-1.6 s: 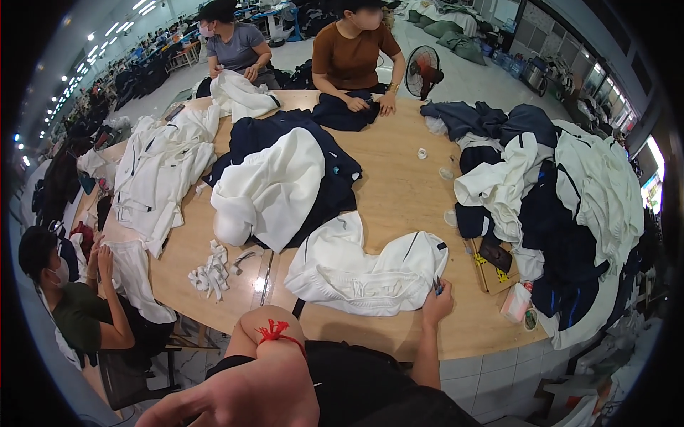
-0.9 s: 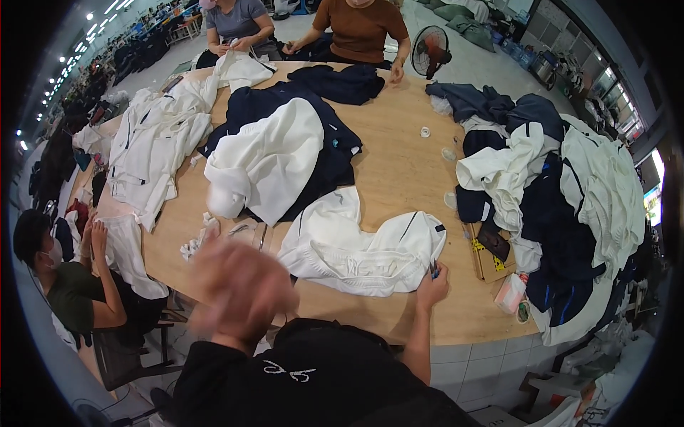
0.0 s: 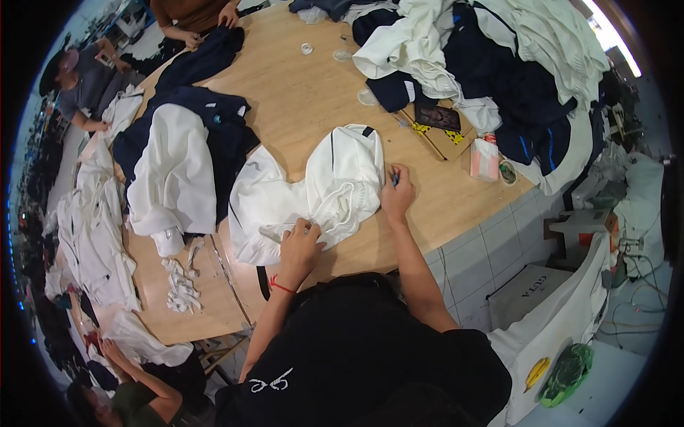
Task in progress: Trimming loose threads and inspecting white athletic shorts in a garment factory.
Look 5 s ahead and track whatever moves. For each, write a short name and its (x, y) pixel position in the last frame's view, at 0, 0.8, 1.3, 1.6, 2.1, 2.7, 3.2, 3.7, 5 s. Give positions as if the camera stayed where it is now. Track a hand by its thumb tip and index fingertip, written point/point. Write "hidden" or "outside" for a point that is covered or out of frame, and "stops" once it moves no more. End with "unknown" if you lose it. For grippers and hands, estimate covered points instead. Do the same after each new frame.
white athletic shorts with navy trim: (307, 200) (283, 214) (283, 214) (283, 212) (281, 219) (280, 214) (271, 206) stops
blue thread snips: (393, 178) (421, 180) (414, 179) (409, 177) (408, 173) (404, 173) (403, 172) (403, 171) (336, 233)
left hand: (322, 248)/(316, 231) (244, 244)/(227, 232) (293, 241)/(275, 214) (307, 222)/(305, 217) (185, 257)/(179, 251) (278, 232)/(266, 214) (205, 239)/(197, 235) (254, 245)/(253, 244) (327, 242)/(313, 223)
right hand: (392, 174)/(394, 167) (415, 171)/(408, 165) (410, 169)/(402, 166) (405, 165)/(398, 164) (402, 165)/(397, 164) (399, 168)/(396, 166) (397, 168)/(396, 165) (396, 166)/(395, 165) (315, 239)/(301, 213)

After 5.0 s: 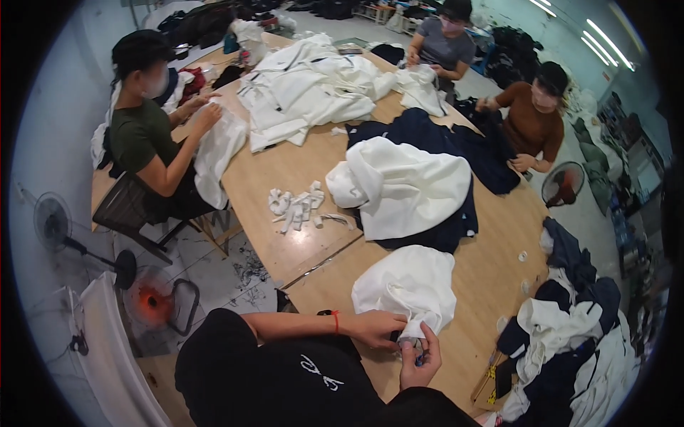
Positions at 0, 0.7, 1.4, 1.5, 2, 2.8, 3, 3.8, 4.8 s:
white athletic shorts with navy trim: (409, 290) (417, 287) (417, 314) (405, 317) (395, 310) (418, 314) (412, 318) (411, 324) (396, 307)
blue thread snips: (420, 358) (451, 364) (460, 370) (461, 373) (438, 363) (472, 384) (478, 385) (466, 370) (432, 355)
left hand: (395, 347)/(405, 330) (392, 277)/(389, 271) (413, 280)/(425, 274) (410, 289)/(420, 286) (420, 323)/(425, 322) (423, 295)/(428, 287) (406, 313)/(401, 310) (428, 313)/(422, 307) (422, 329)/(431, 324)
right hand: (410, 344)/(426, 326) (444, 348)/(461, 338) (456, 354)/(469, 347) (456, 356)/(467, 350) (427, 344)/(435, 347) (481, 372)/(489, 370) (483, 373)/(492, 370) (460, 356)/(465, 350) (423, 335)/(437, 328)

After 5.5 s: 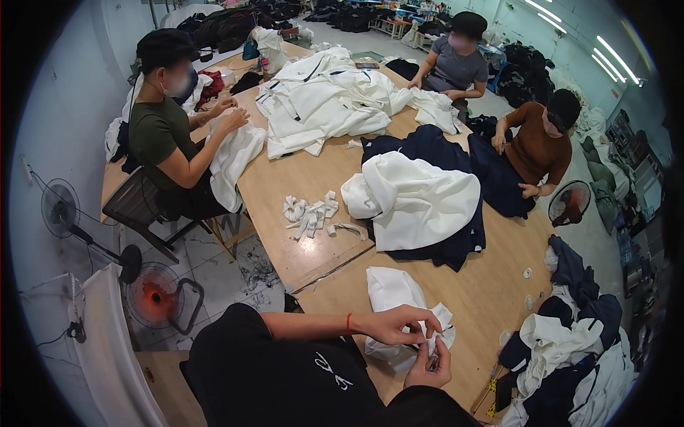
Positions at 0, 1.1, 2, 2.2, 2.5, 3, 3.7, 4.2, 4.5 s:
white athletic shorts with navy trim: (404, 312) (420, 340) (421, 339) (421, 338) (421, 339) (421, 338) (416, 336) (513, 408) hidden
blue thread snips: (433, 362) (456, 371) (456, 369) (456, 370) (457, 369) (457, 369) (471, 367) outside hidden
left hand: (424, 339)/(441, 331) (402, 328)/(418, 306) (406, 327)/(419, 305) (407, 327)/(419, 305) (407, 327)/(420, 305) (406, 327)/(419, 305) (396, 318)/(402, 284) (397, 305)/(400, 273) (398, 305)/(401, 273)
right hand: (425, 344)/(436, 339) (458, 363)/(460, 362) (460, 361)/(461, 361) (460, 361)/(461, 361) (459, 361)/(460, 361) (459, 362)/(460, 361) (471, 362)/(473, 360) outside unknown

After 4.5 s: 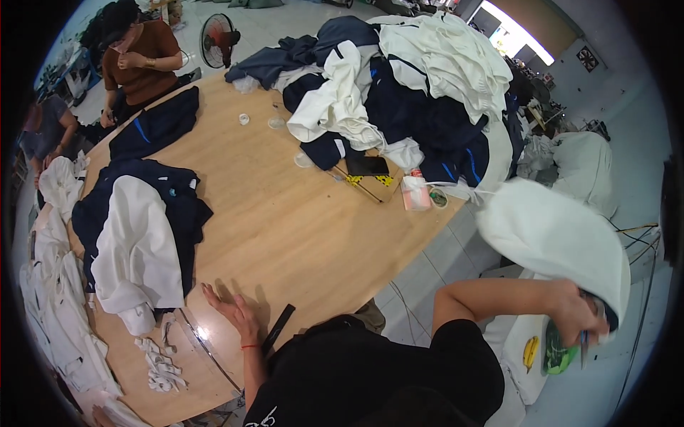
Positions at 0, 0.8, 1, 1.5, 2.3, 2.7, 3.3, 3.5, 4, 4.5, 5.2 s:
white athletic shorts with navy trim: (556, 240) (628, 180) (638, 168) (450, 47) hidden hidden hidden hidden hidden hidden hidden
white athletic shorts with navy trim: (136, 251) (136, 251) (136, 251) (136, 251) (136, 251) (136, 254) (260, 273) (257, 276) (252, 276) (249, 278) (246, 283)
blue thread snips: (584, 344) (605, 361) (604, 248) (498, 59) (270, 274) (263, 283) (323, 241) (325, 245) (329, 240) (348, 224) (348, 224)
left hand: (238, 294)/(205, 286) (233, 292)/(205, 289) (236, 288)/(210, 282) (238, 289)/(214, 280) (223, 286)/(197, 283) (125, 285)/(115, 284) (229, 309)/(216, 298) (220, 289)/(203, 277) (281, 261)/(268, 247) (269, 287)/(265, 281) (290, 274)/(282, 264)
right hand: (611, 315)/(606, 313) (653, 142)/(654, 145) (593, 61)/(596, 68) (496, 59)/(499, 59) (280, 256)/(270, 243) (275, 267)/(260, 253) (327, 227)/(319, 223) (324, 229)/(316, 227) (327, 231)/(324, 224) (325, 234)/(329, 218) (337, 244)/(334, 239)

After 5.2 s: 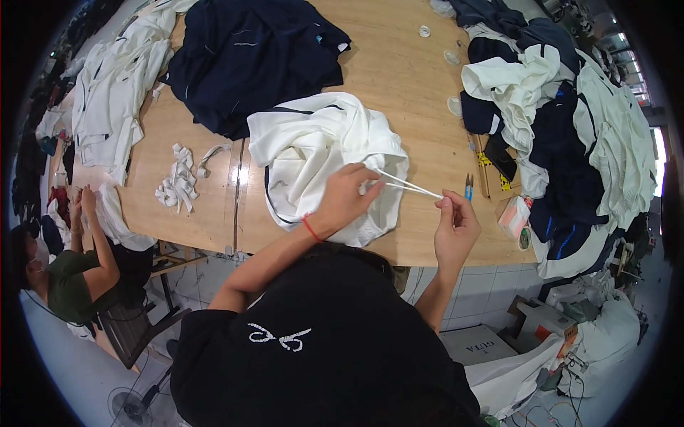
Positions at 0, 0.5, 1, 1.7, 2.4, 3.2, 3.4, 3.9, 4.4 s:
white athletic shorts with navy trim: (328, 165) (311, 160) (319, 166) (325, 167) (350, 172) (348, 176) (363, 168) (362, 176) (372, 182)
left hand: (378, 190)/(377, 175) (292, 202)/(306, 171) (277, 193)/(280, 164) (325, 185)/(317, 165) (307, 191)/(293, 196) (328, 152)/(332, 119) (353, 177)/(359, 157) (325, 164)/(328, 181) (334, 182)/(343, 197)
right hand: (441, 201)/(442, 194) (347, 177)/(346, 168) (375, 192)/(379, 177) (405, 182)/(406, 170) (464, 214)/(460, 212) (349, 219)/(351, 205) (405, 190)/(392, 179) (430, 177)/(415, 165) (472, 173)/(459, 169)

